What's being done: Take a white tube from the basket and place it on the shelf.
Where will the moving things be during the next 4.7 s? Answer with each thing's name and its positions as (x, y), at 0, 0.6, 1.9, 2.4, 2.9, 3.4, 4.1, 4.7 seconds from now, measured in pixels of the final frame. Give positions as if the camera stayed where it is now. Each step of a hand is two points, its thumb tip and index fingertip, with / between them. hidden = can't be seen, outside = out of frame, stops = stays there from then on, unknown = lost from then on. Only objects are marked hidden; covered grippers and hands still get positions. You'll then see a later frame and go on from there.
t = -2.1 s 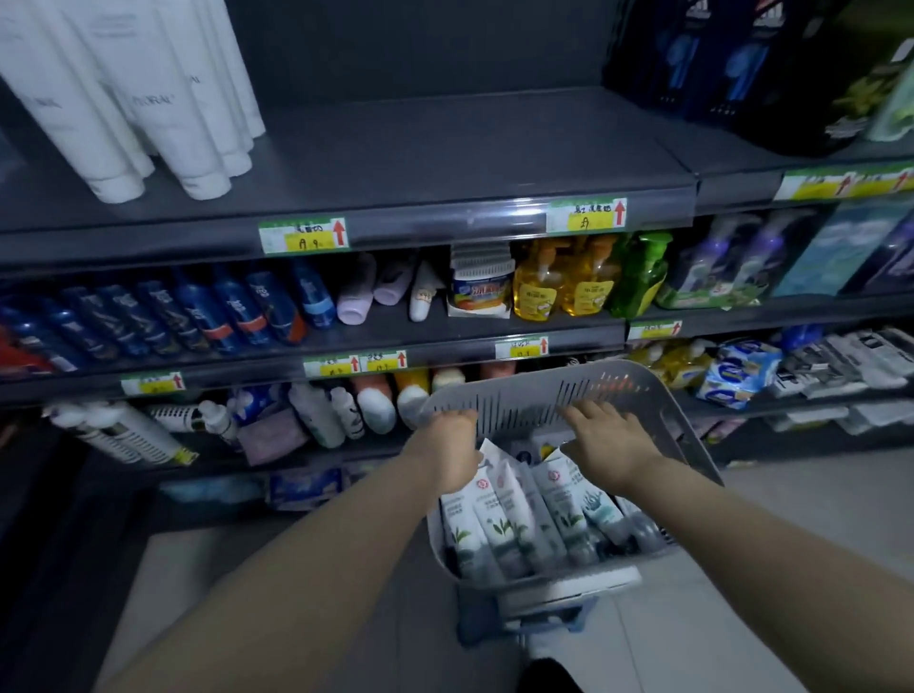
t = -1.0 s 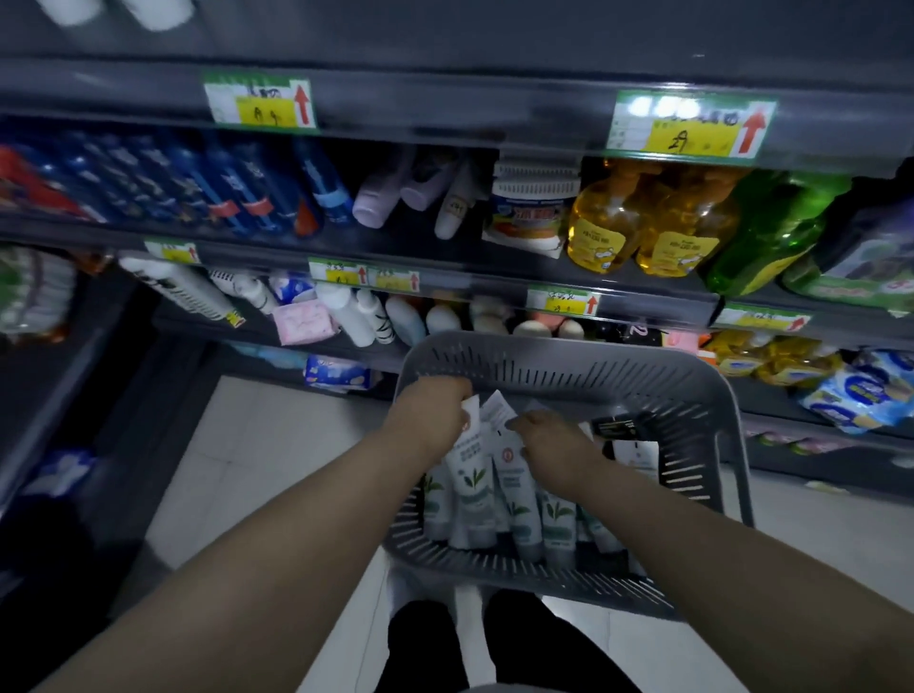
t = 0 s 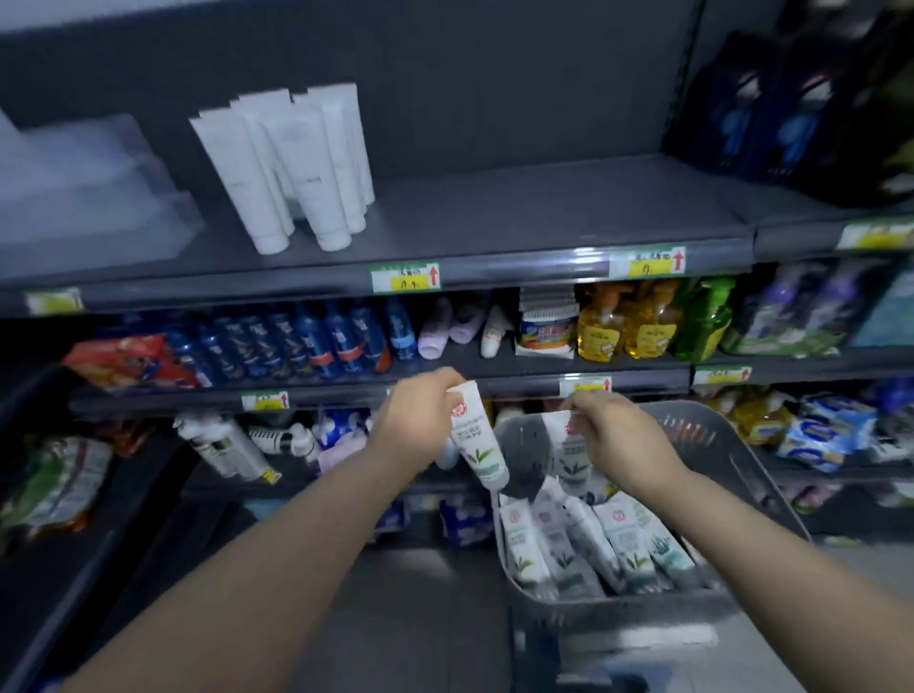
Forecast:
white tube with green leaf print: (478, 436) (403, 221) (379, 134) stops
white tube with green leaf print: (570, 454) (520, 256) (409, 169) (400, 158) (403, 168) stops
white tube with green leaf print: (524, 546) (524, 546) (524, 546) (524, 546) (524, 546) (524, 546) (524, 546) (565, 544)
left hand: (453, 391)/(463, 389) (379, 146)/(404, 152) (371, 57)/(381, 46) (354, 34)/(366, 16) (387, 118)/(400, 104) (516, 376)/(517, 359) (551, 498)/(548, 485) (539, 505)/(533, 499)
right hand: (580, 417)/(570, 420) (540, 193)/(518, 189) (412, 108)/(395, 110) (406, 102)/(396, 81) (464, 185)/(463, 158) (595, 382)/(590, 358) (648, 517)/(629, 495) (626, 511)/(604, 488)

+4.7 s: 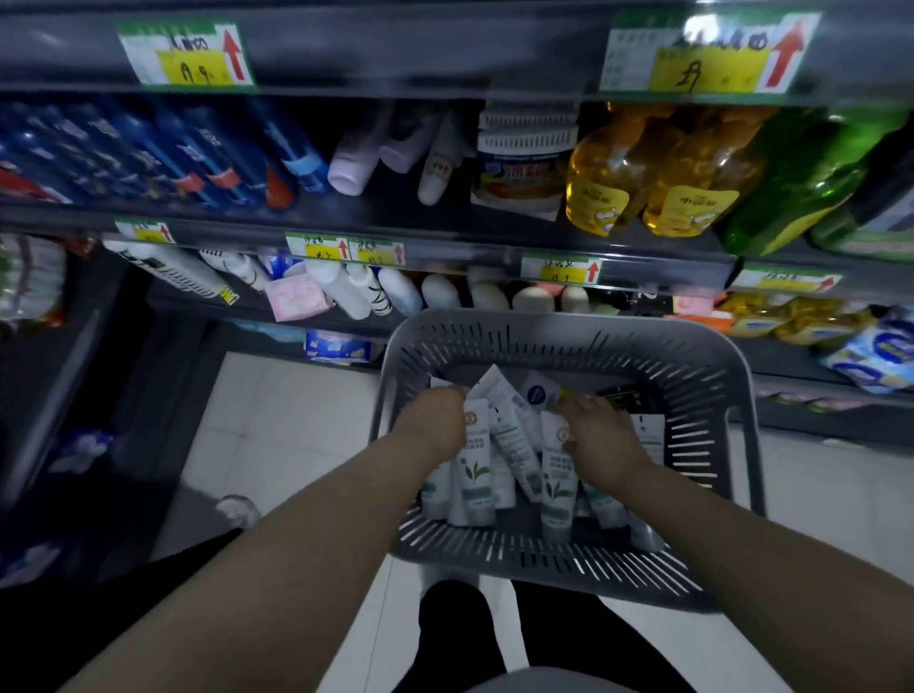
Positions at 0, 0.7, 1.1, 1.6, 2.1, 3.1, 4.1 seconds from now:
white tube with green leaf print: (476, 463) (485, 474) (427, 443) (47, 343) outside outside hidden
white tube with green leaf print: (557, 479) (575, 462) (496, 476) outside hidden outside hidden
left hand: (455, 417)/(458, 402) (482, 423)/(482, 404) (405, 413)/(423, 403) outside/(9, 193) outside outside outside
right hand: (567, 434)/(553, 399) (586, 422)/(572, 407) (531, 422)/(506, 402) (290, 343)/(244, 285) unknown

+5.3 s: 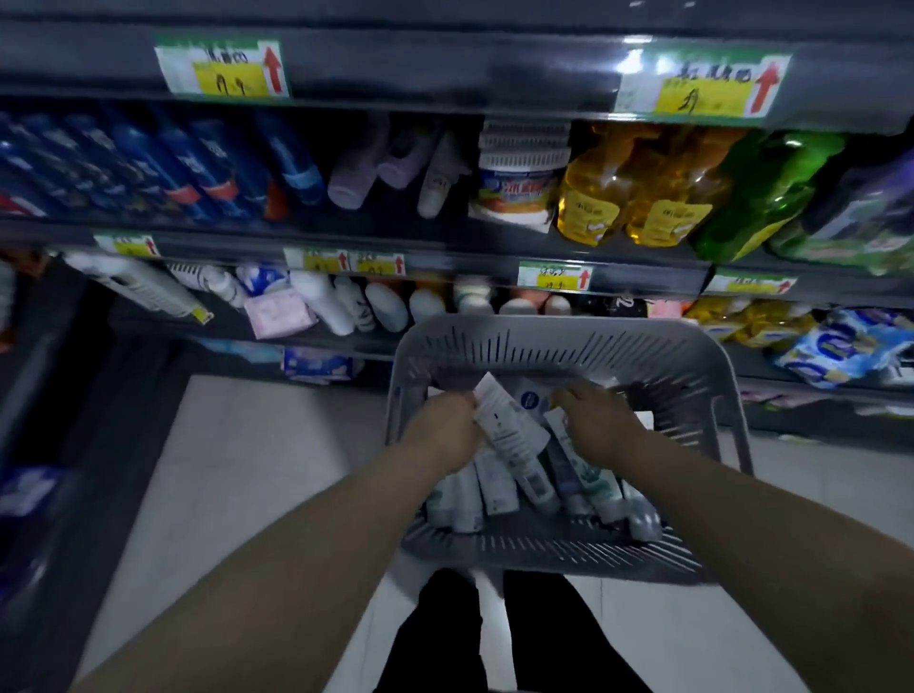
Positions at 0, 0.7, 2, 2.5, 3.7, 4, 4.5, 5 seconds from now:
white tube with green leaf print: (530, 474) (540, 479) (165, 364) outside outside stops
white tube with aloe print: (588, 469) (603, 480) (470, 376) outside outside outside outside outside
left hand: (473, 420)/(472, 416) (531, 413)/(506, 412) (102, 109)/(176, 150) unknown
right hand: (574, 423)/(556, 393) (613, 433)/(596, 417) (492, 273)/(439, 226) outside outside outside outside (562, 244)/(563, 176)

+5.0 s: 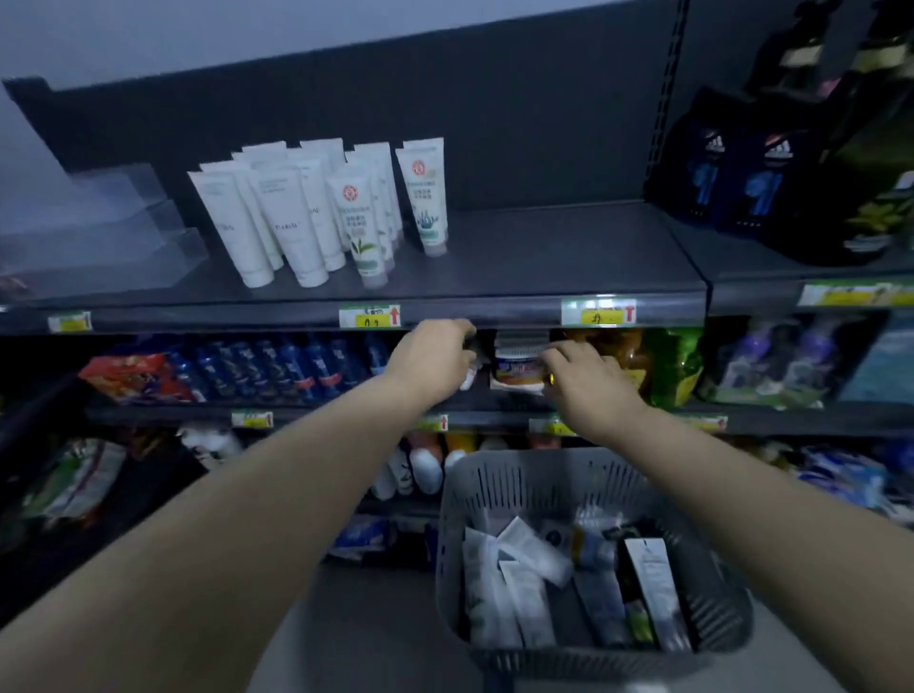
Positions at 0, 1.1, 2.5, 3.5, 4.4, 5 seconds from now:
white tube with green leaf print: (478, 589) (478, 589) (501, 589) (381, 430) (394, 183) (326, 150)
white tube with green leaf print: (658, 592) (662, 606) (578, 561) (534, 431) (474, 211) (413, 227)
left hand: (471, 348)/(471, 324) (528, 528)/(522, 527) (508, 564)/(501, 556) (404, 327)/(419, 325) (409, 167)/(422, 169) (322, 136)/(345, 115)
right hand: (544, 385)/(540, 354) (642, 559)/(634, 533) (585, 536)/(560, 530) (556, 377)/(524, 350) (493, 151)/(464, 142) (419, 179)/(398, 162)

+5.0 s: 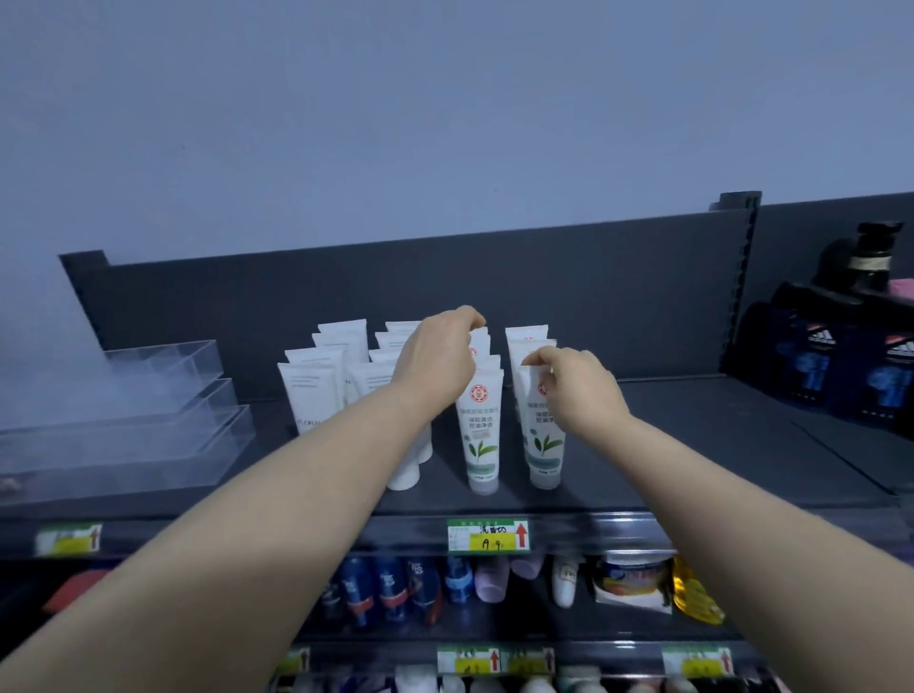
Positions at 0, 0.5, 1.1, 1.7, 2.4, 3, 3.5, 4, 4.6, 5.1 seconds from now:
left hand: (453, 336)/(475, 314) (502, 392)/(527, 372) (685, 682)/(680, 654) outside outside outside outside outside outside (680, 626)/(699, 636)
right hand: (559, 380)/(527, 359) (604, 408)/(584, 371) (797, 677)/(749, 616) outside outside outside outside outside outside outside/(849, 673)

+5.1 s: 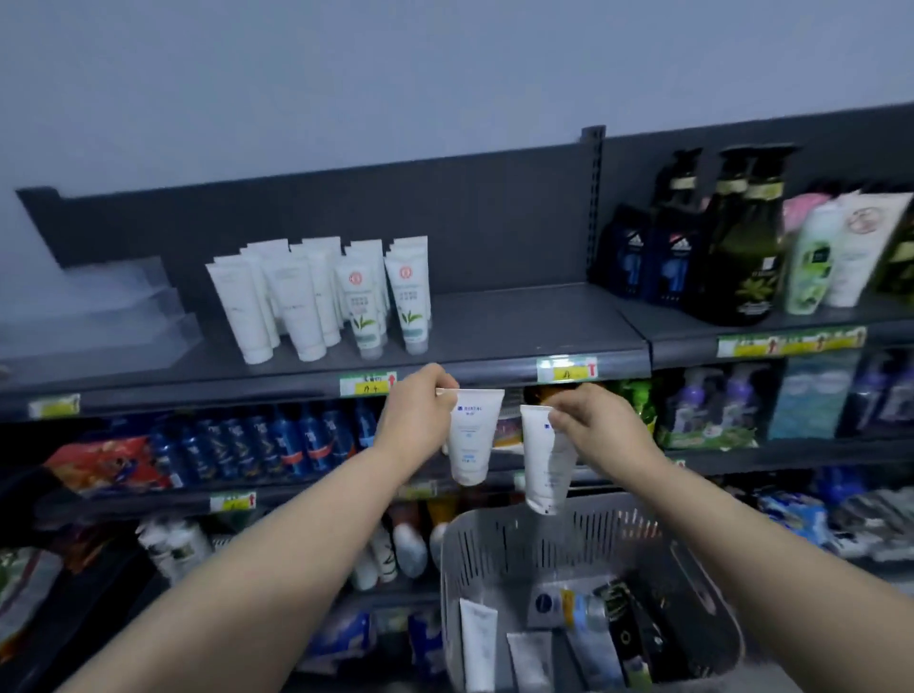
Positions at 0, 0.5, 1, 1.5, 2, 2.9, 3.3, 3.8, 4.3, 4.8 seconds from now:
white tube with blue logo: (473, 434) (496, 266) (477, 262) (462, 251) (462, 251) (462, 251) (462, 251) hidden hidden hidden
white tube with blue logo: (546, 459) (547, 292) (513, 281) (477, 289) (466, 289) (469, 291) (469, 291) hidden hidden hidden
white tube with small print: (531, 662) (531, 662) (531, 662) (531, 662) (531, 662) (531, 662) (531, 662) (531, 662) (531, 662) outside
left hand: (445, 389)/(455, 393) (464, 243)/(479, 243) (451, 239)/(461, 245) (430, 208)/(443, 200) (418, 218)/(434, 206) (429, 475)/(436, 455) (477, 553)/(478, 552) (491, 613)/(484, 612) (493, 630)/(488, 626) (486, 631)/(481, 622)
right hand: (551, 411)/(540, 409) (555, 251)/(540, 251) (520, 247)/(506, 250) (484, 250)/(472, 253) (471, 251)/(466, 244) (538, 455)/(533, 440) (581, 557)/(565, 539) (556, 615)/(533, 609) (547, 675)/(548, 651) (526, 660)/(522, 628)

